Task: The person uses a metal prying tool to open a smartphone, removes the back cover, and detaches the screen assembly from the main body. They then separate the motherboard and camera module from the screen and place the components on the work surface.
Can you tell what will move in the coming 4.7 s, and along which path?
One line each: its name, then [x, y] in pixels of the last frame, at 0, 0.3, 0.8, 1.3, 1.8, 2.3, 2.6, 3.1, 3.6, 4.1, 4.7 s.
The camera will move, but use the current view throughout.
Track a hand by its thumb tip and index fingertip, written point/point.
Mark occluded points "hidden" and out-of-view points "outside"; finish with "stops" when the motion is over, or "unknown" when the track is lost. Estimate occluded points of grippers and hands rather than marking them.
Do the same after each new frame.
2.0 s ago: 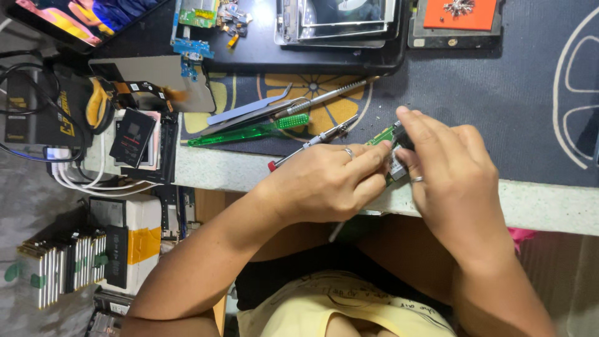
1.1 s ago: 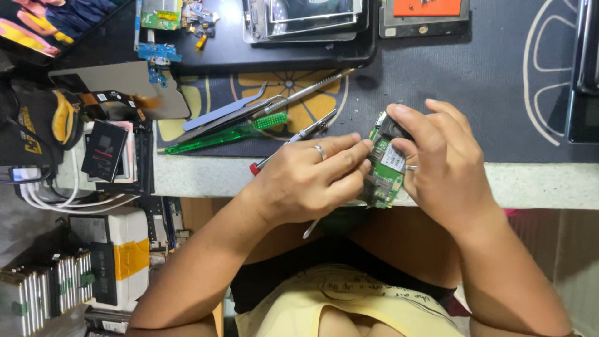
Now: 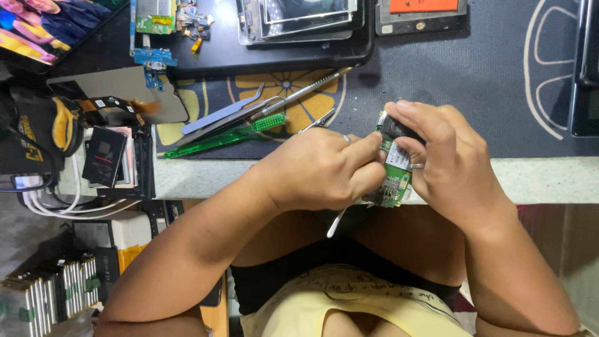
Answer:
green phone motherboard assembly: [394, 157] [393, 164] [392, 161] [397, 161] [399, 160] [398, 167] [401, 156] [414, 160] [417, 160] [417, 160] [412, 159]
metal prying tool: [354, 192] [360, 171] [337, 188] [355, 188] [368, 176] [376, 166] [346, 184] [346, 182] [336, 176] [337, 173] [349, 176]
left hand: [365, 179]/[360, 171] [369, 160]/[386, 149] [362, 183]/[367, 166] [371, 185]/[366, 171] [388, 171]/[381, 161] [383, 153]/[384, 149] [366, 178]/[362, 169] [358, 180]/[353, 170] [352, 166]/[349, 164] [358, 161]/[358, 155] [362, 166]/[371, 155]
right hand: [395, 136]/[405, 103] [397, 133]/[409, 103] [394, 134]/[410, 110] [397, 130]/[408, 104] [411, 138]/[413, 108] [412, 135]/[414, 101] [410, 131]/[428, 107] [425, 121]/[448, 98] [423, 122]/[443, 93] [418, 122]/[443, 94] [431, 125]/[433, 96]

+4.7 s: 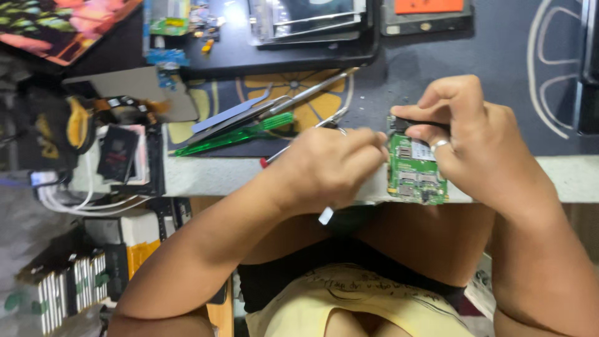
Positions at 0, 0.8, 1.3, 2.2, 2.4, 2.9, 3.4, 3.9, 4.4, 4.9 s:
green phone motherboard assembly: [417, 159] [421, 162] [420, 162] [417, 160] [418, 160] [413, 159] [421, 161] [439, 168] [423, 154] [424, 155]
metal prying tool: [356, 176] [359, 185] [369, 133] [354, 175] [360, 172] [367, 150] [372, 177] [389, 203] [384, 188] [380, 185]
left hand: [368, 166]/[377, 154] [381, 166]/[386, 159] [379, 140]/[380, 134] [365, 168]/[369, 157] [372, 165]/[372, 157] [368, 160]/[376, 140] [382, 168]/[386, 159] [405, 178]/[400, 167] [399, 164]/[390, 165] [395, 163]/[392, 162]
right hand: [437, 125]/[439, 97] [433, 123]/[445, 101] [432, 122]/[444, 102] [422, 120]/[441, 101] [422, 122]/[439, 102] [419, 122]/[438, 101] [427, 135]/[436, 108] [447, 175]/[485, 95] [416, 154]/[434, 93] [415, 152]/[432, 98]

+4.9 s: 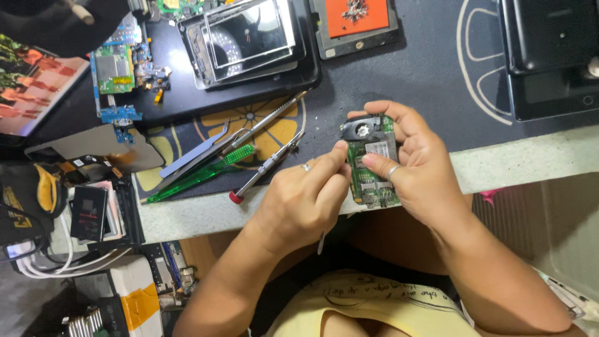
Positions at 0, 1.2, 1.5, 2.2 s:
green phone motherboard assembly: [372, 161] [373, 145] [384, 157] [390, 164]
metal prying tool: [333, 198] [347, 191] [347, 192] [322, 198]
left hand: [343, 175]/[339, 175] [358, 167]/[349, 166] [360, 182]/[350, 177] [348, 172]/[337, 176]
right hand: [364, 160]/[368, 108] [371, 138]/[389, 95] [373, 131]/[379, 100] [376, 141]/[370, 111]

